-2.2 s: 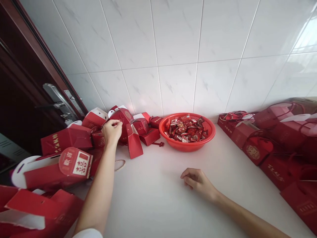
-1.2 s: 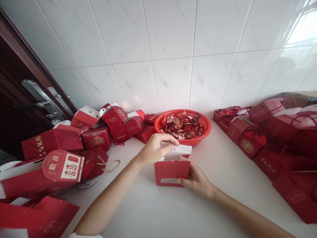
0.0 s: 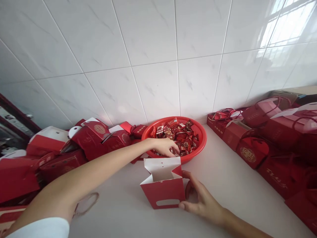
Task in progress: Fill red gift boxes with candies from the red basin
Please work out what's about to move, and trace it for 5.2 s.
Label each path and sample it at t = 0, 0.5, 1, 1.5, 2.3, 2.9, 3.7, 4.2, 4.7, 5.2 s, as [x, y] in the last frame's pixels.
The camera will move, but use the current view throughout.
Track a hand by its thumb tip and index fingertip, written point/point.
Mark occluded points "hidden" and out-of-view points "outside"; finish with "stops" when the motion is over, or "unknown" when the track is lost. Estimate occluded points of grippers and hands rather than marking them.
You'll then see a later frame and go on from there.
handful of red and white wrapped candies: hidden hidden hidden hidden [172, 131] [177, 132] [187, 126] [187, 126] [187, 125] [185, 127]
right hand: [179, 206]/[177, 175] [182, 203]/[179, 178] [184, 204]/[181, 178] [185, 200]/[181, 176] [175, 133]/[176, 132] [175, 132]/[178, 133] [184, 127]/[185, 128] [184, 127]/[185, 127] [184, 127]/[185, 127] [182, 129]/[183, 129]

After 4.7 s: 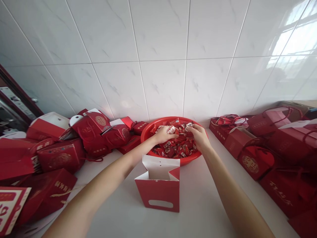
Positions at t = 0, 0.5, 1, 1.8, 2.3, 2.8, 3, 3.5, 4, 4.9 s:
handful of red and white wrapped candies: [189, 126] [187, 128] [188, 128] [191, 126] [189, 127] [188, 127] [189, 127] [189, 126] [197, 125] [187, 125]
left hand: [180, 135]/[177, 134] [178, 132]/[179, 129] [177, 155]/[183, 150] [180, 147]/[182, 143] [180, 129]/[180, 123] [181, 131]/[184, 122] [183, 131]/[185, 124] [182, 128]/[184, 126] [180, 146]/[182, 143] [168, 133]/[166, 127]
right hand: [186, 128]/[187, 128] [183, 129]/[185, 130] [185, 129]/[186, 129] [187, 127]/[189, 128] [186, 127]/[188, 128] [185, 128]/[186, 128] [184, 127]/[188, 128] [185, 126]/[190, 126] [192, 124]/[195, 125] [182, 123]/[181, 124]

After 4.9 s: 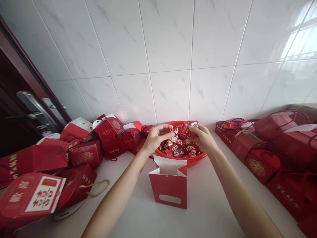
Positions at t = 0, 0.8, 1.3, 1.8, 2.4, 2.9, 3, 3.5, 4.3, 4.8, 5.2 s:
red gift box with oval window: [169, 186] [169, 186] [172, 179] [173, 180] [173, 179] [174, 179] [173, 179] [173, 179] [173, 178] [173, 171] [175, 162]
handful of red and white wrapped candies: [193, 128] [191, 132] [181, 149] [178, 149] [178, 152] [176, 154] [174, 157] [173, 163] [171, 194] [174, 190] [175, 181]
left hand: [176, 135]/[174, 129] [163, 154]/[162, 157] [168, 166]/[174, 153] [167, 168]/[174, 153] [167, 168]/[175, 152] [167, 167]/[175, 152] [167, 167]/[175, 152] [168, 168]/[175, 151] [168, 163]/[175, 156] [165, 146]/[169, 143] [162, 140]/[163, 124]
right hand: [188, 126]/[187, 126] [181, 135]/[183, 132] [176, 149]/[171, 146] [174, 154]/[170, 153] [173, 153]/[166, 155] [171, 148]/[164, 149] [170, 151]/[165, 152] [177, 160]/[168, 168] [178, 154]/[174, 150] [178, 151]/[175, 137] [181, 141]/[187, 135]

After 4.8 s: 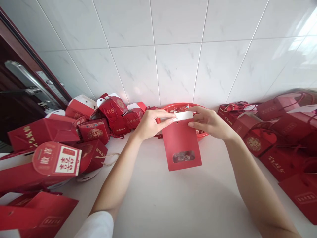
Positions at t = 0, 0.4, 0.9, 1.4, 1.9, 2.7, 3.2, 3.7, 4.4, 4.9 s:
red gift box with oval window: [181, 143] [186, 135] [188, 135] [190, 134] [196, 135] [204, 132] [212, 129] [214, 129] [306, 94] [235, 115]
handful of red and white wrapped candies: [184, 157] [185, 150] [184, 150] [185, 150] [191, 150] [194, 149] [200, 146] [202, 146] hidden hidden
left hand: [175, 120]/[178, 118] [174, 114]/[173, 101] [176, 115]/[175, 109] [176, 116]/[178, 113] [176, 120]/[180, 116] [180, 116]/[166, 127] [183, 119]/[184, 119] [184, 119]/[184, 122] [214, 180]/[208, 178] [207, 173]/[207, 173]
right hand: [189, 124]/[184, 114] [194, 115]/[197, 110] [196, 114]/[194, 112] [199, 108]/[193, 118] [196, 113]/[193, 116] [205, 111]/[209, 118] [207, 108]/[205, 114] [208, 108]/[206, 114] [273, 86]/[267, 96] [229, 112]/[228, 111]

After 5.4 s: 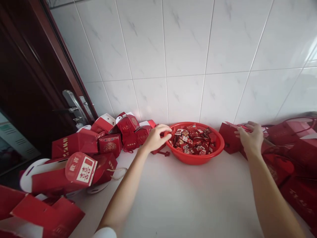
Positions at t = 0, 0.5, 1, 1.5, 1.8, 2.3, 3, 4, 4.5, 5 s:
red gift box with rounded flaps and red cord handle: [143, 134] [143, 134] [147, 133] [177, 127] [186, 137] [191, 152] [186, 177] [183, 181] [183, 186] [183, 184]
left hand: [170, 135]/[172, 133] [147, 130]/[146, 128] [150, 130]/[149, 129] [169, 128]/[172, 128] [195, 148]/[200, 153] [191, 147]/[193, 147] [170, 178]/[186, 166] [166, 179]/[177, 166] [171, 190]/[174, 173] [174, 188]/[172, 174]

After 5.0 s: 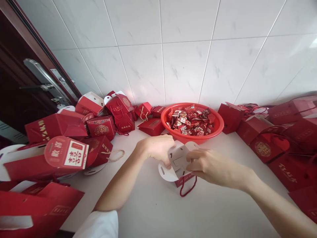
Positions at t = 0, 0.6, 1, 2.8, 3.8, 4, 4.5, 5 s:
left hand: [171, 168]/[169, 155] [171, 161]/[175, 149] [174, 157]/[181, 146] unknown
right hand: [190, 166]/[192, 178] [192, 172]/[187, 158] [195, 167]/[191, 154] [192, 123]/[190, 124] [190, 123]/[188, 120] [191, 119]/[191, 121] [189, 122]/[192, 125] [191, 125]/[191, 124]

